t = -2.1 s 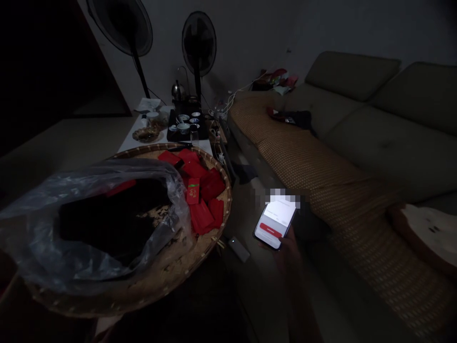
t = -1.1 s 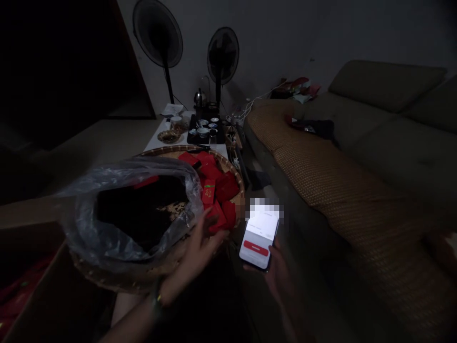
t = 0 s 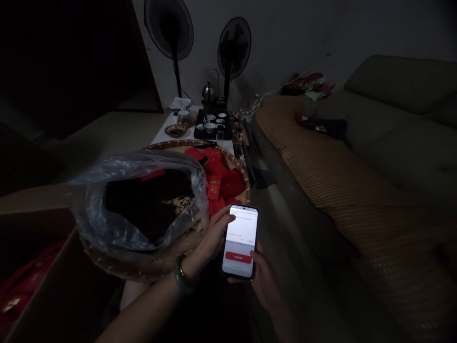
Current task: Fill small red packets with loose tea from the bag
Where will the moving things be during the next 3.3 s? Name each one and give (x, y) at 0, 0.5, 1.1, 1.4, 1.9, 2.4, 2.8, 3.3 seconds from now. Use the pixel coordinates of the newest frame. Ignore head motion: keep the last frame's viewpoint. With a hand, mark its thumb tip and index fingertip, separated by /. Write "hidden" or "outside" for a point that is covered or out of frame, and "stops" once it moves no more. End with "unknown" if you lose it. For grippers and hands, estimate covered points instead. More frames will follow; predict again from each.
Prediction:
smartphone: (240, 242) (237, 246) (236, 248) (238, 248) (239, 249) (249, 246) (254, 244) (248, 242)
left hand: (237, 218)/(240, 211) (245, 223)/(241, 217) (235, 221)/(237, 218) (236, 222)/(241, 217) (233, 215)/(239, 220) (214, 242)/(218, 227) (166, 309)/(178, 297) (141, 312)/(140, 290)
right hand: (249, 249)/(247, 233) (247, 249)/(242, 237) (246, 249)/(240, 240) (248, 247)/(240, 241) (259, 248)/(239, 243) (269, 246)/(247, 240) (273, 244)/(250, 239) (266, 241)/(248, 235)

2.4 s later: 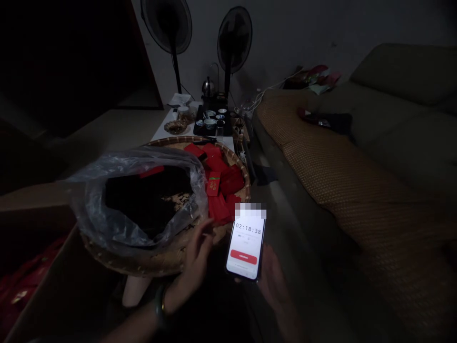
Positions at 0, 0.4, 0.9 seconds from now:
left hand: (210, 238)/(215, 224) (165, 303)/(177, 292) (140, 306)/(140, 284)

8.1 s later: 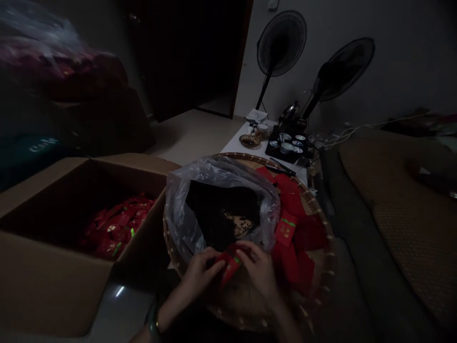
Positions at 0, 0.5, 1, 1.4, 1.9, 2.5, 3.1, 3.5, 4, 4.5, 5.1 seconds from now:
small red tea packet: (228, 265) (217, 243) (216, 248) (228, 254) (228, 256) (222, 252) (230, 257) (219, 249) (212, 234) stops
left hand: (227, 263)/(229, 263) (220, 242)/(219, 250) (223, 250)/(220, 252) (213, 243)/(216, 241) (214, 246)/(216, 242) (209, 239)/(214, 238) (224, 261)/(228, 241) (219, 255)/(225, 238) (215, 240)/(210, 219) (215, 242)/(215, 227) (207, 232)/(211, 227)
right hand: (238, 250)/(237, 243) (230, 260)/(235, 255) (231, 257)/(229, 255) (236, 254)/(234, 256) (238, 253)/(233, 252) (230, 257)/(225, 251) (236, 250)/(224, 247) (242, 242)/(227, 248) (227, 240)/(218, 223) (232, 232)/(229, 227) (242, 211)/(236, 196)

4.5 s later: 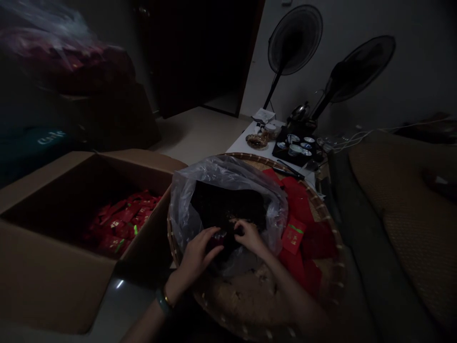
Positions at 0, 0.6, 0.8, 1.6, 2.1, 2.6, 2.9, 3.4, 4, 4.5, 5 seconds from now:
small red tea packet: (218, 239) (217, 241) (217, 240) (218, 242) (223, 237) (229, 236) stops
handful of dark loose tea: hidden hidden hidden (247, 208) (249, 225) (244, 233) (241, 235) hidden hidden hidden hidden
left hand: (219, 246)/(220, 230) (212, 234)/(216, 230) (212, 235)/(217, 230) (214, 232)/(220, 230) (216, 226)/(223, 222) (227, 228)/(234, 224) (227, 228)/(233, 222) (222, 227)/(228, 221) stops
right hand: (236, 235)/(234, 230) (247, 214)/(241, 198) (246, 212)/(243, 199) (246, 212)/(243, 205) (253, 227)/(249, 218) (254, 232)/(240, 224) (249, 241)/(239, 225) (246, 234)/(239, 222) (239, 241)/(234, 236) (247, 234)/(248, 230) (238, 234)/(234, 227)

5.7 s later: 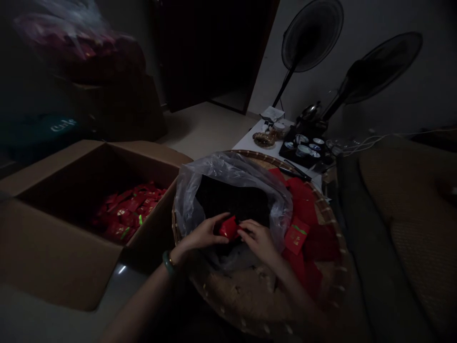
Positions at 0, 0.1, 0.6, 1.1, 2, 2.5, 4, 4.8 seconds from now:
small red tea packet: (228, 229) (230, 232) (230, 232) (235, 234) (233, 234) (232, 238) (235, 224) (234, 233)
black corded handheld heat sealer: (295, 171) (295, 171) (295, 171) (295, 171) (295, 171) (295, 171) (303, 164) (319, 216)
left hand: (230, 242)/(232, 219) (231, 245)/(233, 232) (233, 248)/(235, 237) (232, 251)/(236, 237) (231, 230)/(231, 230) (235, 230)/(234, 232) (245, 229)/(237, 227) (243, 238)/(237, 233)
right hand: (239, 231)/(234, 230) (240, 230)/(237, 229) (238, 228)/(238, 227) (238, 227)/(237, 229) (234, 234)/(236, 235) (234, 230)/(233, 232) (305, 173)/(309, 168) (319, 222)/(317, 207)

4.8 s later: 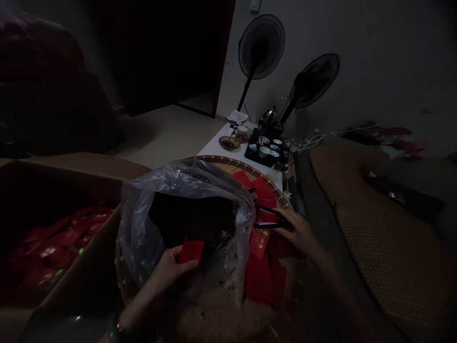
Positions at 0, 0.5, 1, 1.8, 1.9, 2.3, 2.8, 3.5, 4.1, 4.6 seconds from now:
small red tea packet: (191, 256) (180, 250) (193, 213) (226, 216) (228, 216) (224, 222) (215, 214) (209, 220) (207, 223) (205, 223)
black corded handheld heat sealer: (274, 220) (260, 227) (260, 199) (245, 206) (244, 206) (235, 211) (227, 200) (223, 204) (219, 203) (215, 202)
left hand: (199, 262)/(196, 255) (193, 253)/(184, 250) (202, 216)/(194, 215) (236, 223)/(231, 221) (238, 222)/(234, 221) (232, 228)/(228, 226) (223, 215)/(219, 215) (219, 220)/(215, 220) (211, 204)/(211, 205) (210, 202)/(210, 204)
right hand: (274, 226)/(272, 211) (257, 235)/(255, 218) (258, 211)/(256, 197) (245, 218)/(242, 207) (243, 217)/(240, 208) (236, 217)/(234, 210) (228, 210)/(227, 205) (225, 212)/(223, 207) (221, 214)/(219, 207) (218, 211)/(217, 208)

